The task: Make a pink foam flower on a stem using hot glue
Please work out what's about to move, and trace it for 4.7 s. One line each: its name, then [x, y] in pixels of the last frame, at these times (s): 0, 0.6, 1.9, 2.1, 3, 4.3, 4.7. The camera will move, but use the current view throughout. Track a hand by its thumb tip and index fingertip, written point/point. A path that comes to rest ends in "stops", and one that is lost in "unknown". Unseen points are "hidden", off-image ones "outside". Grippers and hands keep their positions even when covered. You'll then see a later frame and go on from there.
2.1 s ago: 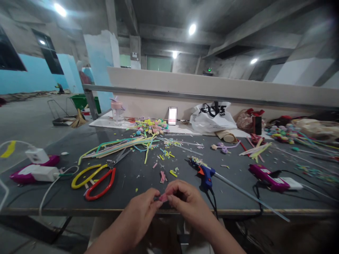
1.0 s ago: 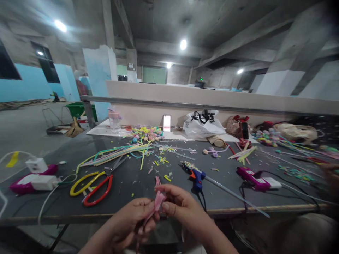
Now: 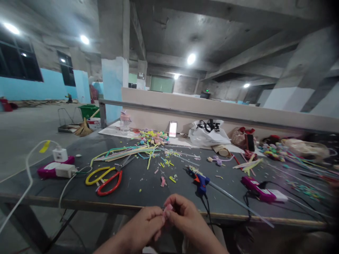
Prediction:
pink foam flower on a stem: [167, 210] [161, 200] [162, 213] [163, 214] [163, 212] [162, 212] [161, 206]
left hand: [169, 209]/[162, 228] [162, 202]/[161, 215] [165, 205]/[167, 222] [166, 207]/[167, 225] [165, 213]/[158, 228] [165, 209]/[168, 227] [159, 208]/[159, 221]
right hand: [163, 208]/[165, 208] [172, 190]/[168, 187] [167, 208]/[166, 210] [166, 209]/[166, 211] [163, 209]/[163, 212] [166, 208]/[163, 207] [170, 206]/[166, 195]

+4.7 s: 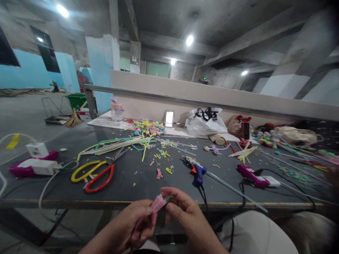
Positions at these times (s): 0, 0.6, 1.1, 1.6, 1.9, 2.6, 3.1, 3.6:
pink foam flower on a stem: [157, 205] [162, 208] [164, 211] [161, 215] [162, 213] [163, 209] [157, 215] [162, 211]
left hand: [155, 206]/[155, 220] [155, 216]/[156, 223] [164, 208]/[161, 228] [164, 213]/[157, 232] [163, 214]/[157, 231] [161, 211]/[159, 224] [160, 204]/[163, 224] [161, 212]/[159, 226]
right hand: [167, 205]/[163, 192] [164, 217]/[161, 201] [165, 214]/[162, 208] [164, 212]/[162, 213] [165, 206]/[165, 211] [162, 209]/[161, 203] [162, 211]/[161, 213] [161, 216]/[158, 203]

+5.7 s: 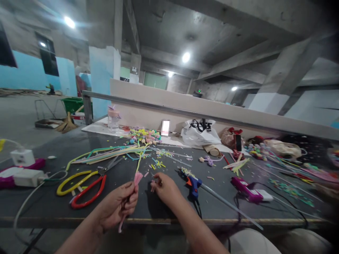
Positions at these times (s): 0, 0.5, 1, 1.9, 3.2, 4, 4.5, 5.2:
blue hot glue gun: [193, 183] [193, 183] [193, 182] [174, 200] [171, 197] [192, 180] [193, 184] [193, 184]
small bunch of pink foam pieces: [155, 183] [140, 179] stops
left hand: [137, 184]/[137, 190] [137, 186]/[137, 193] [138, 186]/[140, 194] [140, 188]/[140, 193] [142, 188]/[140, 195] [137, 186]/[137, 192] stops
right hand: [155, 184]/[153, 181] [167, 186]/[163, 183] [192, 187]/[194, 188] [172, 213]/[170, 197] [167, 208]/[168, 195] [196, 171]/[195, 182] [145, 184]/[143, 180] [148, 177]/[144, 179]

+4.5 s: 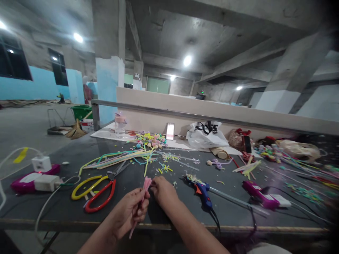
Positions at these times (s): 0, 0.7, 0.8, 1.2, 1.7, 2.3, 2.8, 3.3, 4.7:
pink foam flower on a stem: [146, 187] [147, 186] [147, 186] [144, 184] [147, 186] [151, 189] [152, 189] stops
left hand: [146, 189]/[148, 197] [147, 190]/[149, 196] [148, 191]/[150, 197] [147, 188]/[148, 190] [149, 192]/[149, 197] [153, 193]/[152, 201] [154, 192]/[154, 201] [154, 192]/[153, 202] [154, 195]/[153, 205]
right hand: [153, 188]/[151, 185] [156, 182]/[152, 184] [156, 182]/[152, 184] [153, 191]/[149, 195] [153, 183]/[154, 188] [158, 181]/[159, 186] [156, 182]/[158, 186] [156, 182]/[157, 187] [157, 186]/[154, 181]

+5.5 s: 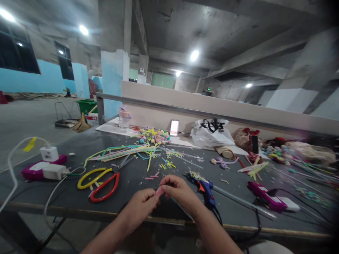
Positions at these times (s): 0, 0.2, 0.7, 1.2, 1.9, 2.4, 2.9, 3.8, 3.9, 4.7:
pink foam flower on a stem: [159, 191] [159, 192] [163, 192] [170, 177] [171, 179] stops
left hand: [161, 193]/[158, 206] [161, 194]/[158, 207] [161, 199]/[160, 209] [171, 179]/[169, 178] [174, 178]/[169, 180] [174, 179]/[169, 182] [174, 179]/[170, 180] [174, 177]/[170, 178] [174, 178]/[170, 180] [174, 178]/[168, 181]
right hand: [161, 187]/[161, 186] [160, 188]/[162, 187] [165, 189]/[162, 183] [176, 173]/[175, 172] [175, 176]/[176, 175] [174, 178]/[175, 177] [175, 178]/[176, 177] [176, 178]/[176, 177] [175, 178]/[175, 177] [172, 181]/[174, 179]

